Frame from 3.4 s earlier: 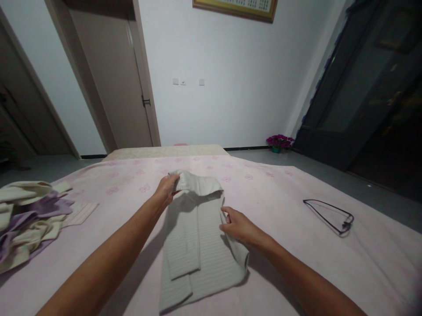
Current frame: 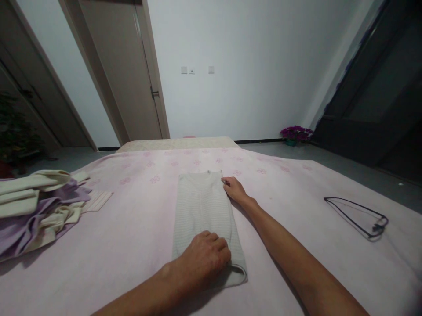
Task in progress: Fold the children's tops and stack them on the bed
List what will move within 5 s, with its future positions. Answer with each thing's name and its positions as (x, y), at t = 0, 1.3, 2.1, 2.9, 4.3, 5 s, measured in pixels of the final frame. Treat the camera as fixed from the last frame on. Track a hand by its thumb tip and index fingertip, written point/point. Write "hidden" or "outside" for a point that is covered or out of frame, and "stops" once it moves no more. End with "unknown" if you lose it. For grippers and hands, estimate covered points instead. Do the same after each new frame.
light grey ribbed top: (204, 219) (212, 226) (205, 227) stops
left hand: (226, 260)/(222, 262) (205, 210)/(210, 207) (210, 205)/(210, 192) (193, 276)/(201, 243) (165, 253)/(177, 249) (177, 247)/(184, 245)
right hand: (226, 187)/(221, 182) (224, 175)/(220, 168) (211, 194)/(211, 183) (211, 255)/(205, 228) (243, 241)/(232, 235) (238, 250)/(224, 238)

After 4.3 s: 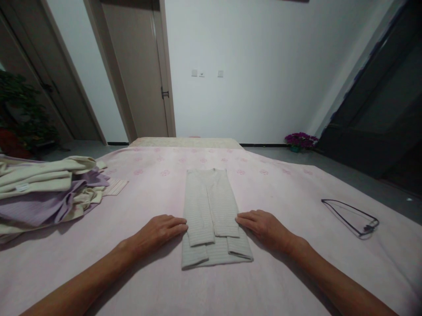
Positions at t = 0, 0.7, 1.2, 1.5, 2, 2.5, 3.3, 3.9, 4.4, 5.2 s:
light grey ribbed top: (212, 213) (213, 213) (213, 196) (211, 195) (208, 195) (208, 195) (210, 194) (210, 211) (207, 188) (204, 191)
left hand: (178, 230)/(188, 228) (188, 227)/(194, 226) (195, 198)/(193, 207) (194, 200)/(193, 205) (186, 191)/(189, 182) (186, 203)/(191, 191) (185, 216)/(197, 199) (181, 236)/(195, 216) (185, 190)/(187, 190) (199, 207)/(200, 195)
right hand: (245, 227)/(235, 222) (240, 232)/(228, 222) (235, 197)/(230, 201) (230, 194)/(228, 199) (234, 190)/(231, 179) (228, 209)/(224, 193) (237, 206)/(227, 194) (235, 220)/(226, 207) (228, 180)/(226, 186) (215, 189)/(213, 182)

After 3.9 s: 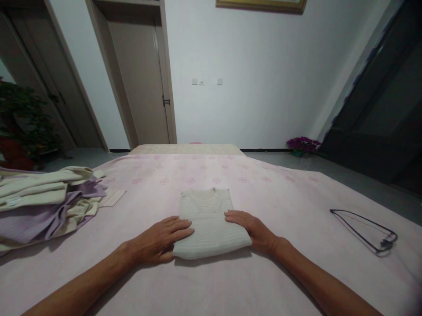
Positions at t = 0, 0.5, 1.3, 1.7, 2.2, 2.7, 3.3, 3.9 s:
light grey ribbed top: (210, 226) (207, 199) (204, 203) (207, 203) (208, 186) (205, 214) stops
left hand: (178, 255)/(194, 232) (184, 201)/(186, 201) (198, 221)/(199, 207) (182, 202)/(177, 198) (180, 199)/(179, 180) (173, 212)/(178, 206) (177, 215)/(181, 215) (175, 217)/(183, 215)
right hand: (237, 236)/(227, 221) (229, 190)/(227, 197) (215, 200)/(214, 192) (222, 195)/(226, 187) (230, 195)/(230, 186) (242, 214)/(231, 209) (238, 214)/(230, 211) (237, 217)/(227, 215)

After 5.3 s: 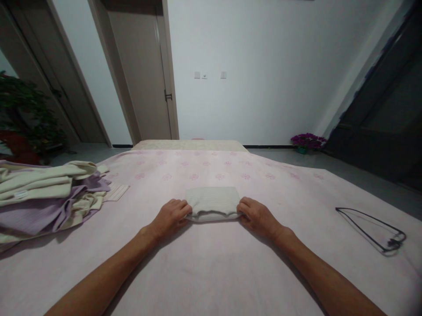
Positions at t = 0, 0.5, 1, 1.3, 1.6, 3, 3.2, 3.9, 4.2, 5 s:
light grey ribbed top: (213, 204) (213, 204) (213, 204) (213, 205) (213, 197) (214, 219) (214, 220) (214, 218) (236, 225) (243, 178)
left hand: (184, 214)/(188, 214) (199, 189)/(201, 179) (200, 231)/(209, 211) (188, 220)/(196, 215) (187, 193)/(190, 190) (190, 205)/(186, 205) (191, 207)/(184, 205) (202, 197)/(200, 184) (206, 185)/(203, 178) (183, 203)/(187, 201)
right hand: (247, 214)/(241, 215) (222, 187)/(217, 176) (225, 216)/(220, 200) (241, 217)/(230, 207) (245, 195)/(234, 186) (229, 204)/(227, 199) (227, 203)/(225, 199) (220, 209)/(206, 199) (229, 205)/(218, 202) (248, 178)/(251, 174)

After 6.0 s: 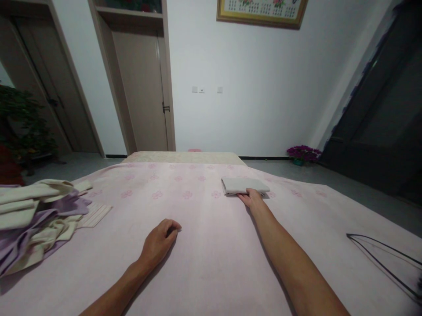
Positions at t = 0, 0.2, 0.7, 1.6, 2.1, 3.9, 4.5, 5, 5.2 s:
cream printed top with purple collar: (28, 197) (28, 197) (28, 197) (28, 197) (28, 197) outside (136, 272) (148, 256) (158, 261)
left hand: (175, 231)/(180, 231) (175, 232)/(179, 231) (175, 231)/(180, 232) (174, 232)/(180, 232) (177, 234)/(184, 228) outside (132, 244)/(141, 232) (132, 243)/(138, 231) (135, 252)/(145, 240)
right hand: (244, 185)/(244, 181) (234, 194)/(235, 191) (241, 193)/(243, 186) (241, 191)/(244, 184) (223, 205)/(227, 194) (214, 245)/(215, 230) (215, 244)/(215, 230) (195, 263)/(193, 253) (210, 241)/(206, 240)

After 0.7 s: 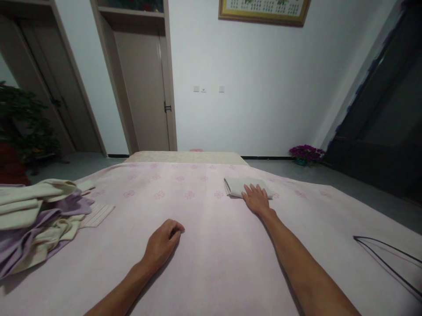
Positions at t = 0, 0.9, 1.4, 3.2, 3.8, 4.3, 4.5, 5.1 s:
cream printed top with purple collar: (28, 197) (28, 197) (28, 197) outside (139, 275) (151, 257) (161, 263) (180, 259)
left hand: (178, 232)/(183, 233) (177, 232)/(183, 233) (180, 235)/(186, 228) outside (135, 245)/(144, 233) (135, 244)/(141, 231) (138, 253)/(148, 240) (154, 267)/(164, 264)
right hand: (244, 193)/(246, 186) (244, 191)/(247, 185) (226, 206)/(230, 194) (218, 246)/(219, 231) (218, 245)/(218, 231) (199, 265)/(196, 254) (214, 243)/(209, 241) (227, 234)/(222, 229)

